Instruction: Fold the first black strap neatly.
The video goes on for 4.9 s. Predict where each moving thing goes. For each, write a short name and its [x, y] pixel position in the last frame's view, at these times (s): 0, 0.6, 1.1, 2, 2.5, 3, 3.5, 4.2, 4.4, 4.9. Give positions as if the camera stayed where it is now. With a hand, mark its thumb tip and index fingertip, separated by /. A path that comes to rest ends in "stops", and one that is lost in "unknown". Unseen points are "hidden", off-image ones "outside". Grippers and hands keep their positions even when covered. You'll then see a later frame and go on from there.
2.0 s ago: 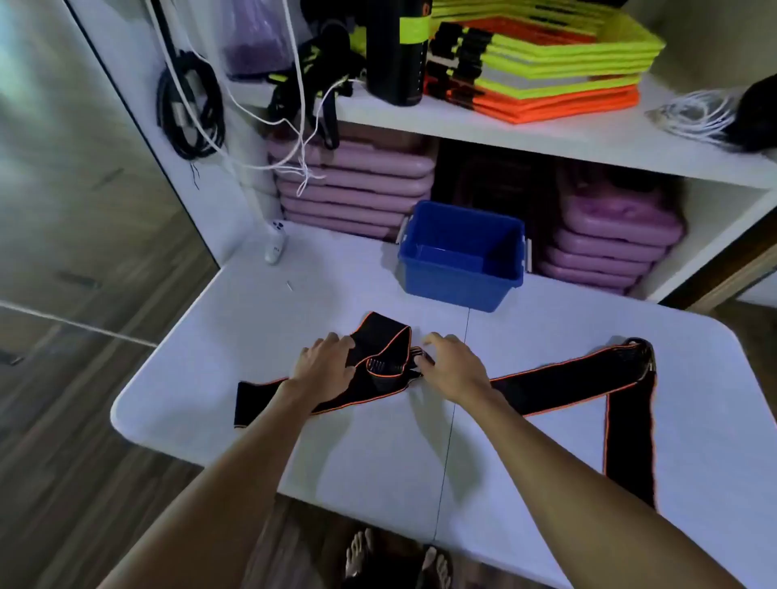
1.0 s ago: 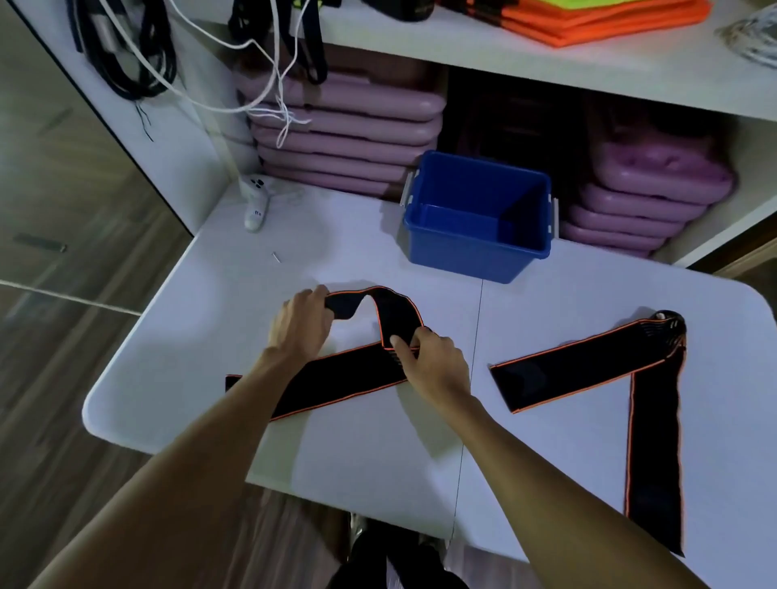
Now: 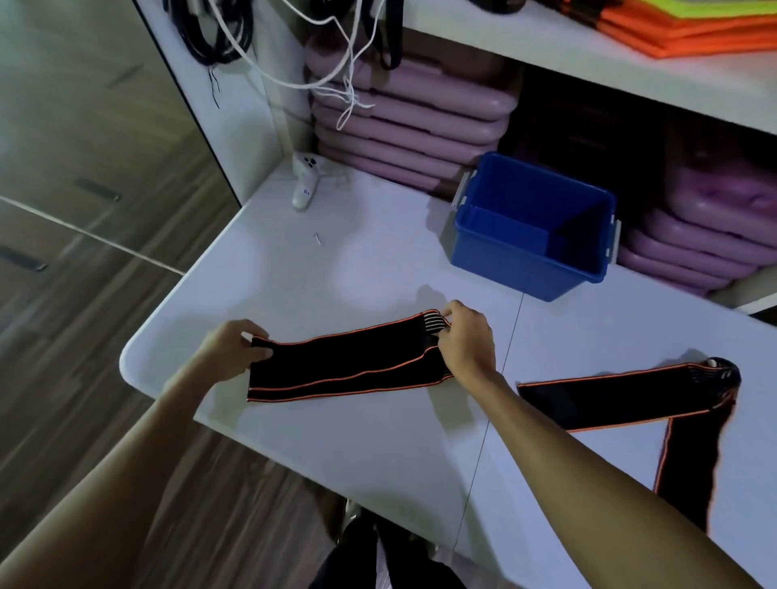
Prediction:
black strap with orange edges: [347, 359] [348, 367] [347, 373] [360, 371] [385, 365] [415, 366] [427, 376] [431, 373] stops
left hand: [267, 354]/[264, 342] [258, 370]/[259, 356] [263, 370]/[261, 351] [273, 378]/[265, 361] [305, 386]/[290, 376] [350, 401]/[334, 397] [409, 448]/[390, 469] [394, 464]/[396, 448] [404, 460]/[398, 446] [398, 438]/[385, 438]
right hand: [458, 328]/[447, 317] [458, 347]/[467, 359] [450, 344]/[453, 344] [485, 355]/[473, 345] [508, 336]/[493, 328] [513, 310]/[506, 300] [471, 300]/[465, 286] [406, 486]/[414, 453] [416, 461]/[416, 447] [418, 440]/[416, 441]

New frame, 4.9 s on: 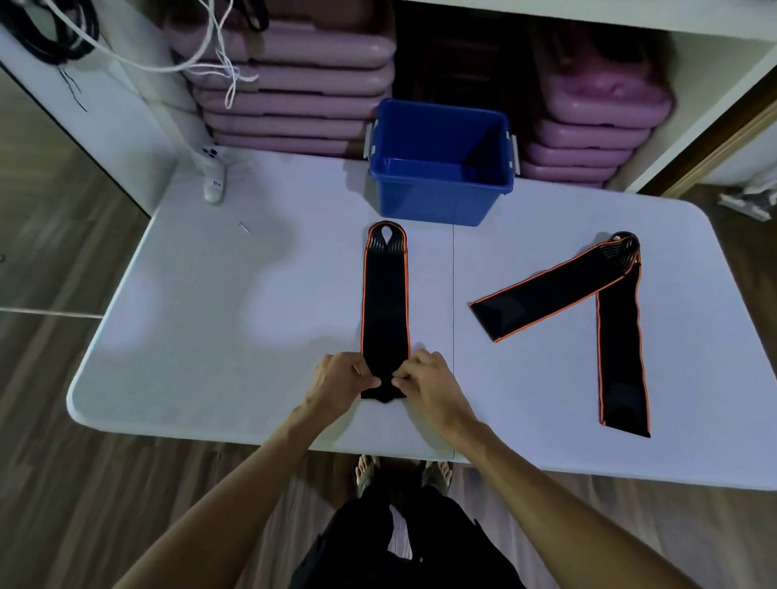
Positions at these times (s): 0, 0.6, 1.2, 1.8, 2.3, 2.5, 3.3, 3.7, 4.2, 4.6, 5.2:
black strap with orange edges: [386, 312] [386, 307] [387, 293] [386, 288] [383, 277] [385, 276] [394, 283] [392, 284] [389, 275] [387, 267] [388, 261]
left hand: [377, 382]/[366, 386] [369, 405]/[371, 377] [376, 351]/[373, 348] [378, 372]/[377, 334] [372, 327]/[373, 310] [379, 317]/[377, 305] [393, 279]/[398, 258] [392, 262]/[399, 247] [387, 329]/[385, 302] [375, 304]/[380, 285] [378, 269]/[372, 264]
right hand: [395, 375]/[394, 378] [397, 391]/[395, 373] [398, 362]/[395, 339] [397, 335]/[393, 324] [395, 323]/[393, 310] [397, 313]/[397, 309] [415, 358]/[407, 319] [426, 357]/[409, 322] [406, 331]/[405, 310] [397, 297]/[393, 282] [396, 279]/[396, 266]

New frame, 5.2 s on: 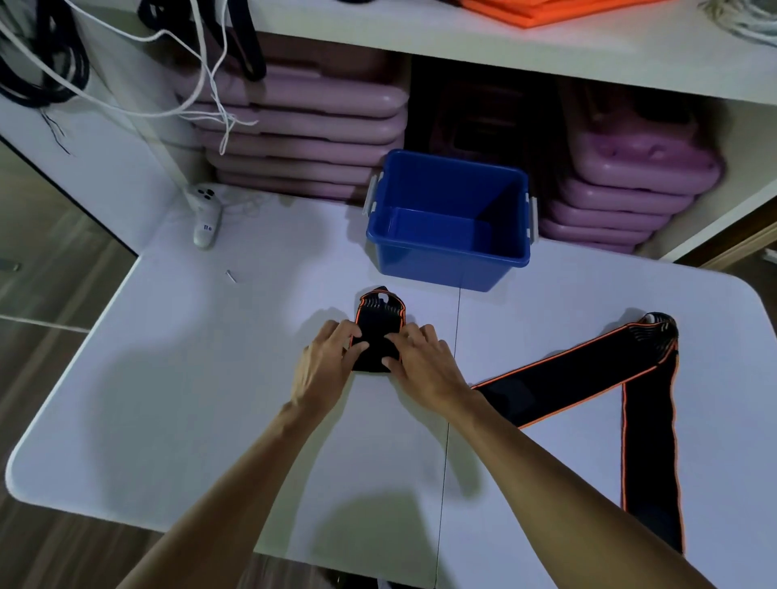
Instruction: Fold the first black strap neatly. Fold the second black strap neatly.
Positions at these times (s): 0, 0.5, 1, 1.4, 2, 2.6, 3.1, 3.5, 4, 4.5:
black strap with orange edges: [379, 332] [384, 329] [384, 333] [393, 313] [399, 289] stops
black strap with orange edges: [641, 368] [641, 368] [641, 368] [641, 368] [641, 368] [641, 368] [619, 370] [616, 429] [613, 430] [617, 438]
left hand: [365, 343]/[360, 335] [372, 346]/[370, 336] [376, 330]/[362, 320] [378, 322]/[379, 301] [389, 306]/[388, 278] [487, 369]/[491, 349] [540, 405]/[528, 375] [598, 449]/[616, 439] [611, 431]/[605, 413] [662, 330]/[682, 306]
right hand: [386, 355]/[389, 336] [383, 351]/[395, 332] [387, 333]/[403, 318] [407, 330]/[401, 298] [411, 299]/[411, 282] [520, 359]/[533, 338] [656, 478]/[670, 463] [646, 475]/[661, 470] [639, 490]/[656, 505] [701, 541]/[691, 517]

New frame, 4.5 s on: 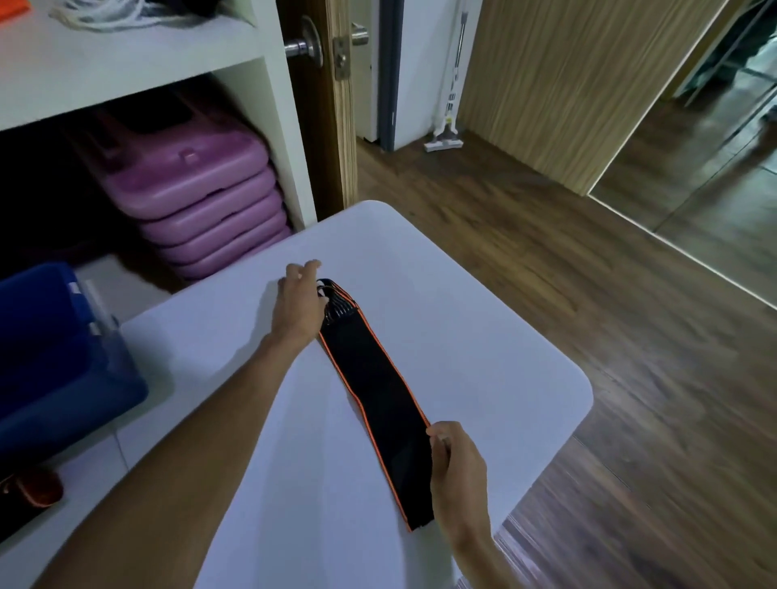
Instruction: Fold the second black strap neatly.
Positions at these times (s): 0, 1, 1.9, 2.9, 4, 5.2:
black strap with orange edges: [378, 398] [371, 382] [362, 367] [360, 360] [363, 347] [368, 365]
left hand: [319, 297]/[316, 266] [325, 275]/[314, 258] [370, 472]/[367, 432] [379, 514]/[376, 452] [362, 406]/[358, 424] [399, 461]/[381, 403]
right hand: [445, 447]/[425, 438] [422, 466]/[422, 431] [422, 459]/[416, 433] [413, 479]/[402, 442] [396, 403]/[408, 426] [395, 457]/[395, 429]

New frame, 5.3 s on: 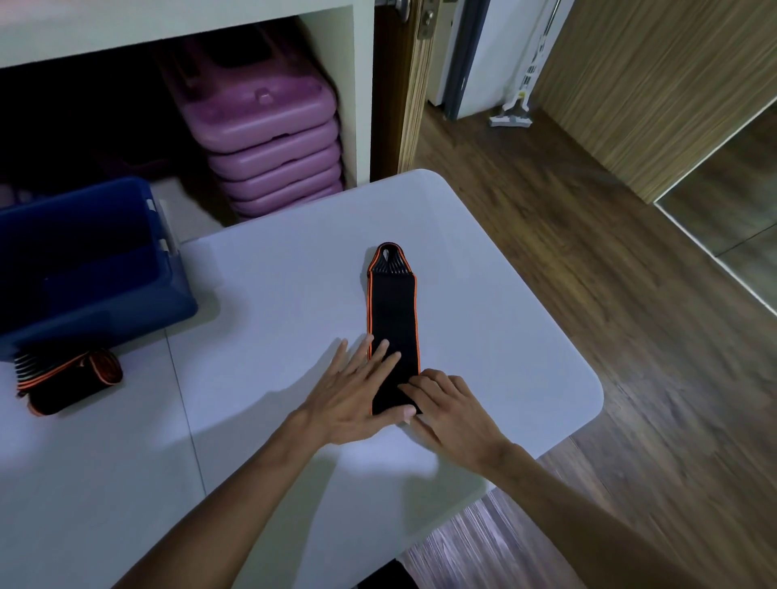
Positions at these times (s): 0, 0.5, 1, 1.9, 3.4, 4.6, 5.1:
black strap with orange edges: [393, 328] [395, 336] [393, 339] [393, 327] [387, 323] [383, 333] [321, 368]
left hand: [408, 408]/[397, 351] [396, 315]/[392, 287] [403, 285]/[390, 261] [385, 382]/[387, 359] [386, 340]/[378, 332] [377, 325]/[354, 303] [310, 361]/[305, 359]
right hand: [403, 411]/[407, 391] [405, 412]/[402, 389] [407, 416]/[404, 394] [401, 373]/[395, 362] [407, 339]/[400, 334] [397, 326]/[396, 315] [318, 381]/[315, 344]

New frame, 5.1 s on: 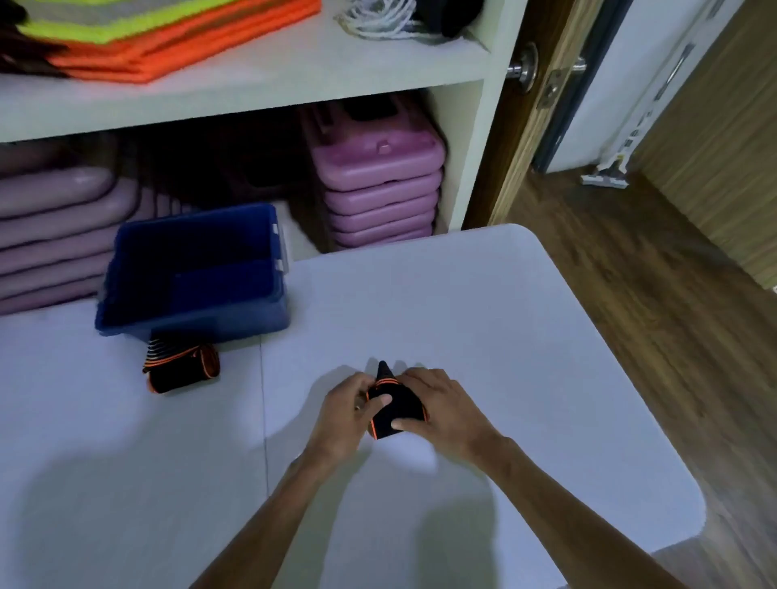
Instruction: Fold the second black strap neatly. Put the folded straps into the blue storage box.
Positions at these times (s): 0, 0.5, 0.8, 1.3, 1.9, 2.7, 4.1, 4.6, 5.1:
black strap with orange edges: [393, 404] [273, 402] [177, 269] [183, 284] [158, 292] [158, 292] [210, 225] [471, 312] [442, 449]
left hand: [388, 396]/[383, 393] [254, 399]/[252, 372] [141, 261]/[135, 231] [118, 260]/[109, 232] [64, 307]/[68, 284] [102, 377]/[100, 346] [205, 220]/[202, 175] [436, 323]/[466, 289] [435, 536]/[447, 482]
right hand: [392, 419]/[394, 380] [263, 404]/[257, 384] [159, 266]/[171, 241] [185, 279]/[195, 271] [154, 275]/[175, 247] [160, 367]/[142, 342] [240, 213]/[226, 188] [481, 341]/[478, 295] [428, 538]/[443, 501]

